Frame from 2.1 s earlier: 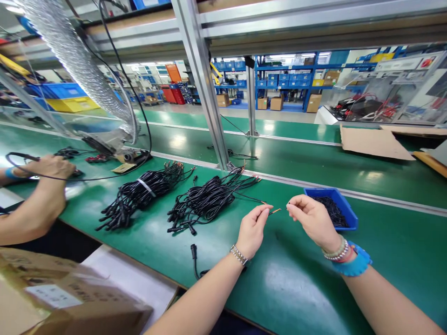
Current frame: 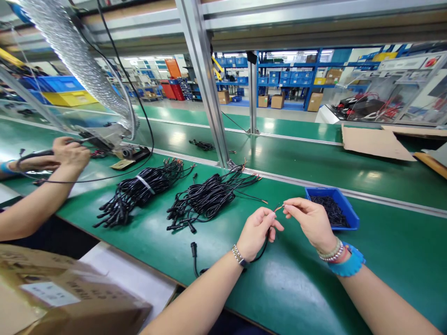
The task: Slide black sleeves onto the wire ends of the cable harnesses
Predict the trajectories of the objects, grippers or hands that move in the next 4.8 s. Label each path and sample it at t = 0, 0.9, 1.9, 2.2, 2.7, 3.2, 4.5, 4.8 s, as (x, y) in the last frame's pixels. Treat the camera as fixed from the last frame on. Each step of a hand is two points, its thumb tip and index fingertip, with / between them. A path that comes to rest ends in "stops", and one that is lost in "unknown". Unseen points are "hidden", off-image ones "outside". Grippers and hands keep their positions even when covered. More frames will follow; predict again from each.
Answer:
black cable harness: (254, 259) (253, 256) (254, 256) (253, 259) (198, 272) (196, 270) (245, 270) (243, 269)
black cable harness: (243, 195) (243, 195) (243, 195) (243, 195) (233, 192) (205, 201) (221, 235) (219, 234)
left hand: (276, 213)/(275, 219) (271, 209)/(269, 213) (274, 212)/(273, 217) (279, 218)/(278, 225) (287, 233)/(286, 232) (285, 241)/(299, 239) (283, 225)/(290, 224) (278, 215)/(283, 217)
right hand: (287, 206)/(284, 204) (281, 235)/(278, 239) (284, 207)/(283, 206) (280, 215)/(280, 217) (264, 200)/(263, 201) (277, 184)/(271, 183) (328, 204)/(325, 206) (323, 204)/(320, 205)

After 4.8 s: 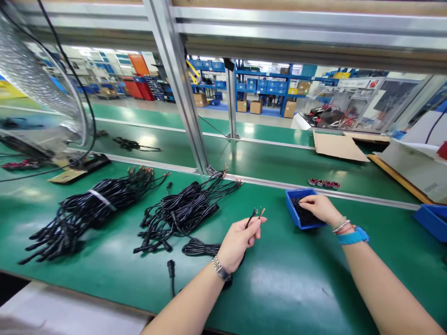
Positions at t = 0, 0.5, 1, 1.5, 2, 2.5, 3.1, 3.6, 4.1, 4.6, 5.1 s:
left hand: (261, 219)/(266, 221) (261, 221)/(263, 221) (263, 224)/(261, 228) (260, 221)/(258, 228) (256, 220)/(252, 225) (257, 220)/(252, 226) (256, 217)/(259, 222) (259, 218)/(263, 225) (259, 219)/(263, 226) (263, 223)/(267, 231) (253, 212)/(261, 218)
right hand: (302, 204)/(299, 205) (278, 206)/(277, 210) (270, 210)/(268, 214) (263, 218)/(264, 224) (268, 211)/(265, 213) (267, 210)/(265, 212) (267, 207)/(265, 214) (268, 208)/(264, 205) (269, 209)/(264, 208) (274, 213)/(269, 212) (263, 221)/(258, 219)

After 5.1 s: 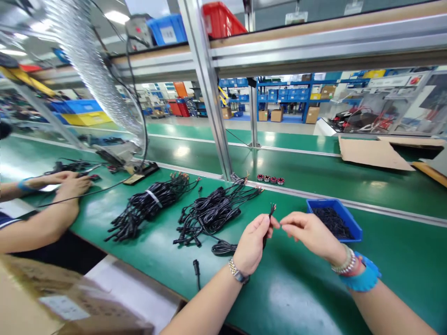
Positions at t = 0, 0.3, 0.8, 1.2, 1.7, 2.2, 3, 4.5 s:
black cable harness: (245, 279) (255, 257) (283, 153) (296, 165) stops
black cable harness: (223, 248) (269, 242) (288, 147) (296, 165) stops
black cable harness: hidden hidden (221, 215) (235, 246) (236, 255) (236, 255) (236, 255) (215, 270)
loose pile of black cable harnesses: (212, 211) (212, 211) (212, 211) (212, 211) (212, 211) (198, 223) (204, 231) (199, 226)
left hand: (271, 216)/(279, 223) (277, 205)/(282, 195) (218, 213)/(219, 209) (228, 262)/(230, 254) (271, 220)/(268, 205) (245, 221)/(239, 208) (232, 212)/(232, 209) (287, 229)/(285, 233)
right hand: (281, 227)/(276, 224) (273, 204)/(276, 213) (313, 128)/(312, 130) (326, 167)/(326, 169) (321, 211)/(320, 211) (321, 214)/(318, 215) (320, 215)/(319, 219) (292, 219)/(291, 218)

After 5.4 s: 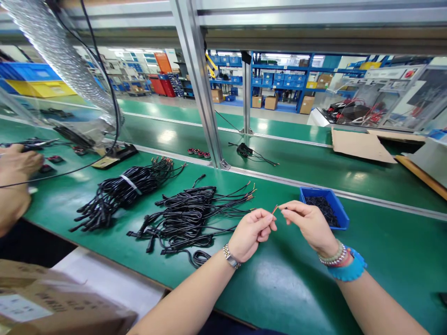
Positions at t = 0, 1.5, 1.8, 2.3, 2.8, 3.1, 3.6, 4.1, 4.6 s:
black cable harness: (201, 260) (199, 263) (199, 263) (196, 273) (187, 277) (200, 272) (198, 269) (193, 272) (192, 271)
black cable harness: hidden (195, 241) (195, 241) (195, 241) (189, 250) (208, 255) stops
left hand: (275, 217)/(274, 222) (278, 221)/(271, 224) (278, 221)/(271, 225) (296, 274)/(297, 268) (279, 253)/(291, 240) (291, 247)/(291, 262) (275, 228)/(280, 234) (275, 228)/(280, 234) (273, 225)/(277, 229)
right hand: (282, 212)/(279, 212) (286, 208)/(284, 207) (285, 210)/(284, 202) (267, 221)/(261, 219) (272, 249)/(264, 256) (296, 242)/(296, 246) (317, 201)/(312, 202) (318, 205)/(315, 208) (297, 221)/(299, 227)

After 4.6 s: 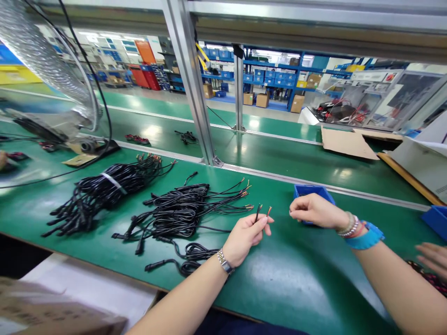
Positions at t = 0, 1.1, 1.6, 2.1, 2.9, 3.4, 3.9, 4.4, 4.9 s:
black cable harness: (190, 268) (193, 265) (194, 265) (194, 265) (194, 265) (192, 267) (194, 267) (195, 267) (249, 165)
black cable harness: (200, 252) (201, 249) (202, 249) (201, 250) (202, 250) (199, 251) (201, 251) (200, 254) (251, 160)
left hand: (268, 219)/(273, 223) (269, 220)/(272, 224) (268, 220)/(273, 226) (267, 219)/(265, 224) (269, 222)/(264, 228) (266, 220)/(262, 223) (267, 221)/(266, 225) (262, 211)/(268, 204) (190, 233)/(196, 217)
right hand: (292, 215)/(294, 220) (277, 206)/(275, 208) (278, 209)/(277, 212) (277, 209)/(275, 210) (272, 217)/(271, 207) (278, 206)/(277, 206) (268, 215)/(270, 206) (253, 230)/(248, 230) (264, 123)/(266, 127)

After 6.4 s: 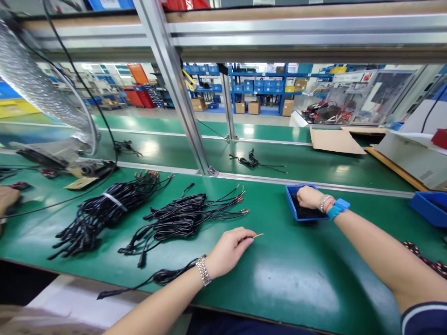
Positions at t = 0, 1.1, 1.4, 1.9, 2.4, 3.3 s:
black cable harness: (168, 275) (185, 268) (187, 267) stops
left hand: (252, 239)/(258, 239) (255, 214)/(256, 219) (256, 216)/(258, 221) unknown
right hand: (303, 202)/(301, 204) (298, 196)/(299, 198) (267, 202)/(266, 203) stops

